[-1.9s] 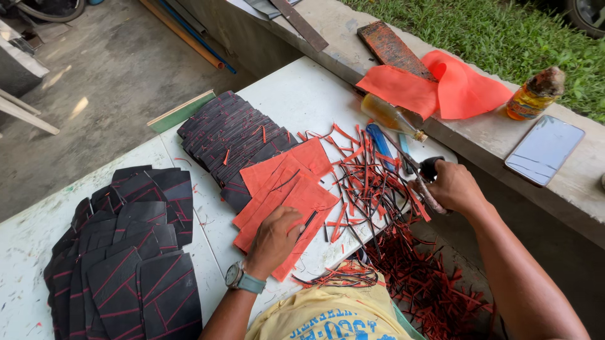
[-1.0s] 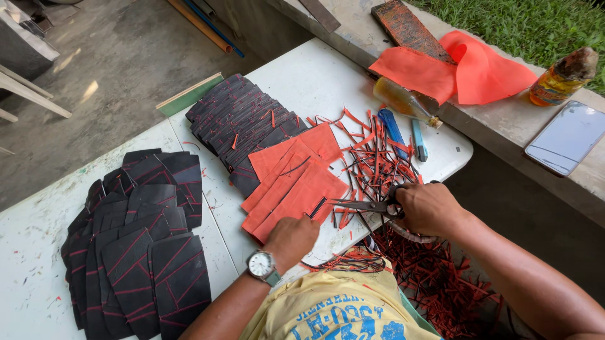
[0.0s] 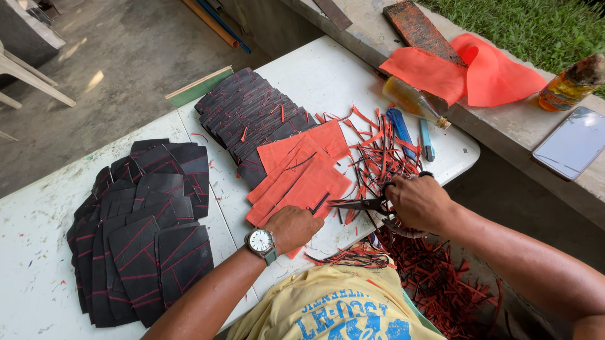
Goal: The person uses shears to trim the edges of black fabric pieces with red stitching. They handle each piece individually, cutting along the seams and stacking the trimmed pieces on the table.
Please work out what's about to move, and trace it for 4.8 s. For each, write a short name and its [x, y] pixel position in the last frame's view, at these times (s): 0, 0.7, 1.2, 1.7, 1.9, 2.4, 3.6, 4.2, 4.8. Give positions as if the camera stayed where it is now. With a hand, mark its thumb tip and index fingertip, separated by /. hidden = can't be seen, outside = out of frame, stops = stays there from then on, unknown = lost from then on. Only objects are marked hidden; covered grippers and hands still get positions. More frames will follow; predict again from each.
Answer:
large metal shears with wrapped handle: [374, 204] [369, 208] [367, 206] [358, 212] [349, 215] [342, 215] [350, 200] [310, 207] [301, 207]
black red-stitched panel with orange lining: [309, 205] [306, 201] [305, 199] [301, 207] [301, 207] [300, 206] [314, 232] [215, 184] [213, 182]
left hand: [310, 225]/[308, 224] [303, 232]/[300, 232] [308, 231]/[306, 234] [292, 226]/[288, 228] [292, 227]/[289, 228] [292, 221]/[291, 223] [329, 273]/[331, 235] [271, 176]/[261, 165] [262, 177]/[249, 165]
right hand: [397, 198]/[398, 195] [387, 201]/[394, 195] [387, 199]/[390, 192] [370, 216]/[384, 201] [364, 213]/[376, 204] [355, 213]/[365, 201] [336, 235]/[330, 202] [303, 228]/[298, 218] [293, 222]/[292, 211]

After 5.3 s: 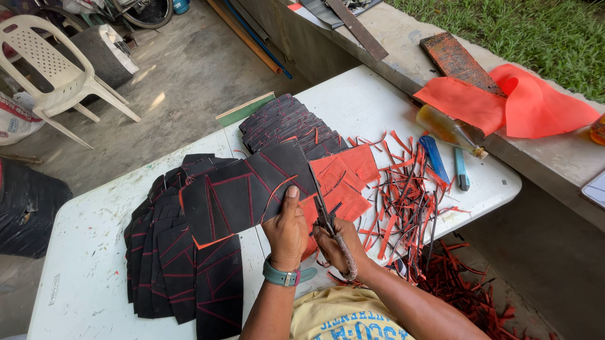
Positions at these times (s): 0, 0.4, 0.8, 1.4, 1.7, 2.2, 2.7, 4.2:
large metal shears with wrapped handle: [326, 220] [330, 219] [337, 215] [350, 216] [341, 234] [339, 232] [341, 230] [350, 238]
black red-stitched panel with orange lining: [249, 193] [255, 209] [265, 214] [236, 181] [249, 161] [250, 159] [251, 164] [282, 179]
left hand: [292, 192]/[283, 182] [299, 207]/[292, 192] [307, 218]/[304, 203] [285, 202]/[287, 207] [278, 196]/[275, 193] [280, 195]/[278, 192] [284, 200]/[282, 199] [292, 197]/[291, 188]
right hand: [316, 233]/[320, 241] [317, 228]/[320, 232] [325, 229]/[322, 220] [336, 230]/[341, 234] [337, 252]/[331, 237] [334, 249]/[331, 235] [331, 246]/[332, 231] [340, 247]/[346, 252]

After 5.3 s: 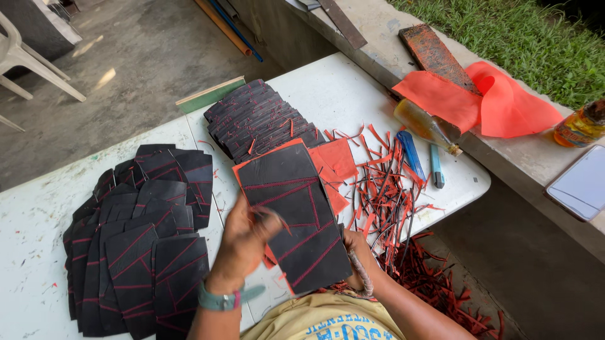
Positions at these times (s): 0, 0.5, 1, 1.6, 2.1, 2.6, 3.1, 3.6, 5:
large metal shears with wrapped handle: [348, 247] [350, 242] [349, 235] [423, 181] [349, 221] [351, 214] [347, 213] [354, 218] [346, 232]
black red-stitched panel with orange lining: [295, 216] [310, 237] [313, 252] [308, 242] [272, 182] [270, 180] [266, 179] [277, 203] [267, 153]
left hand: [291, 220]/[291, 193] [299, 219]/[292, 194] [306, 229]/[299, 198] [345, 236]/[349, 210] [325, 180]/[324, 169] [328, 179]/[331, 170] [324, 180]/[324, 173] [331, 204]/[333, 197] [299, 198]/[299, 185]
right hand: [323, 252]/[319, 246] [321, 249]/[321, 239] [331, 243]/[325, 240] [380, 213]/[372, 194] [338, 237]/[339, 222] [335, 226]/[338, 231] [331, 227]/[338, 238] [337, 225]/[336, 226] [335, 248]/[334, 242]

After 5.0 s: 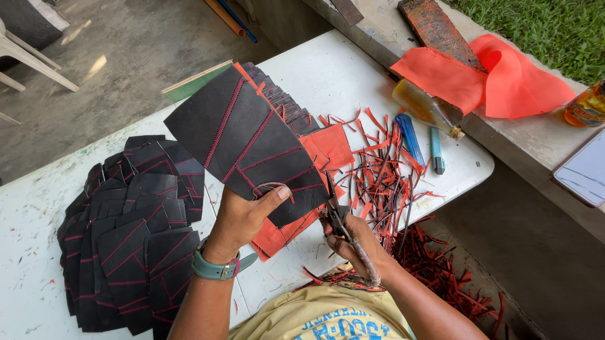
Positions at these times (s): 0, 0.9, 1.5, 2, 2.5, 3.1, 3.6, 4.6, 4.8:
large metal shears with wrapped handle: [338, 222] [342, 221] [340, 224] [344, 222] [343, 215] [343, 212] [346, 209] [373, 181] [381, 161]
black red-stitched panel with orange lining: [249, 144] [253, 145] [267, 152] [274, 155] [291, 185] [298, 196] [305, 209] [307, 224] [314, 231]
left hand: [285, 190]/[285, 177] [290, 193]/[291, 177] [281, 179]/[276, 163] [284, 181]/[276, 157] [296, 192]/[283, 162] [305, 200]/[290, 165] [311, 213]/[298, 175] [311, 226]/[300, 187] [314, 228]/[305, 191]
right hand: [327, 240]/[327, 232] [335, 240]/[335, 240] [331, 244]/[325, 234] [331, 235]/[332, 241] [329, 230]/[318, 203] [326, 225]/[318, 208] [328, 220]/[324, 209] [343, 202]/[349, 199] [346, 184]/[362, 180]

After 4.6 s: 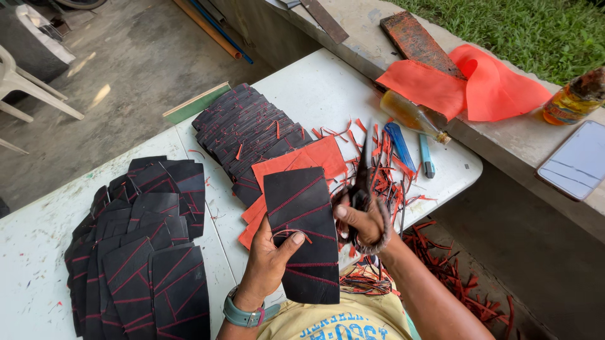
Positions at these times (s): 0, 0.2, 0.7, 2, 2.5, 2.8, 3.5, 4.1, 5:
large metal shears with wrapped handle: [362, 189] [368, 169] [386, 167] [404, 178] [433, 165] [381, 191] [372, 225] [330, 225] [331, 225]
black red-stitched panel with orange lining: [302, 234] [310, 240] [319, 231] [359, 200] [390, 189] [317, 237] [193, 283] stops
black red-stitched panel with orange lining: [257, 230] [257, 230] [257, 230] [257, 230] [257, 230] [257, 230] [282, 219] [286, 226] [287, 226]
left hand: [303, 234]/[292, 199] [307, 237]/[297, 202] [315, 228]/[309, 195] [299, 204]/[307, 197] [295, 250]/[295, 259] [270, 267]/[262, 241] [286, 242]/[286, 243] [277, 231]/[274, 233] [269, 246]/[267, 246]
right hand: [335, 210]/[340, 208] [336, 193]/[352, 189] [348, 187]/[363, 186] [373, 205]/[370, 185] [395, 202]/[394, 177] [355, 231]/[354, 210] [377, 233]/[386, 223] [346, 219]/[353, 214] [345, 222]/[347, 209]

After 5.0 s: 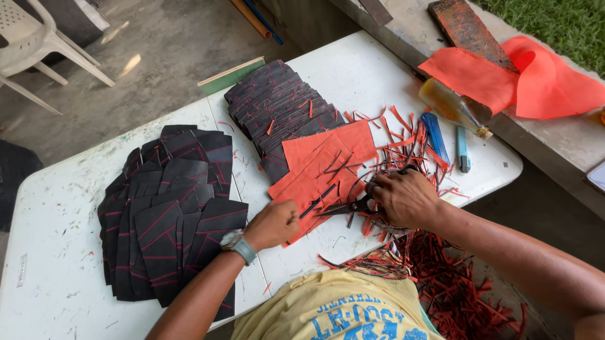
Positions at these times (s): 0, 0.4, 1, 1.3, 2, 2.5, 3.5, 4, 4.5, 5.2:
large metal shears with wrapped handle: [359, 205] [347, 206] [357, 206] [346, 206] [423, 176] [441, 178] [357, 192] [340, 193] [340, 190] [340, 186]
black red-stitched panel with orange lining: [317, 200] [316, 199] [316, 200] [316, 198] [320, 195] [371, 195] [252, 154] [254, 156] [259, 154] [260, 164]
left hand: [294, 218]/[292, 218] [293, 215]/[294, 212] [296, 214]/[294, 213] [297, 213]/[295, 214] [310, 227]/[301, 205] [324, 201]/[323, 202] [316, 159]/[308, 135] [316, 154]/[303, 131] [317, 154]/[303, 132] [319, 167]/[308, 144]
right hand: [374, 204]/[378, 191] [365, 197]/[362, 189] [375, 197]/[374, 187] [368, 195]/[367, 194] [412, 192]/[414, 195] [414, 201]/[408, 170] [343, 210]/[345, 204] [330, 209]/[332, 194] [330, 202]/[330, 207] [333, 200]/[324, 192]

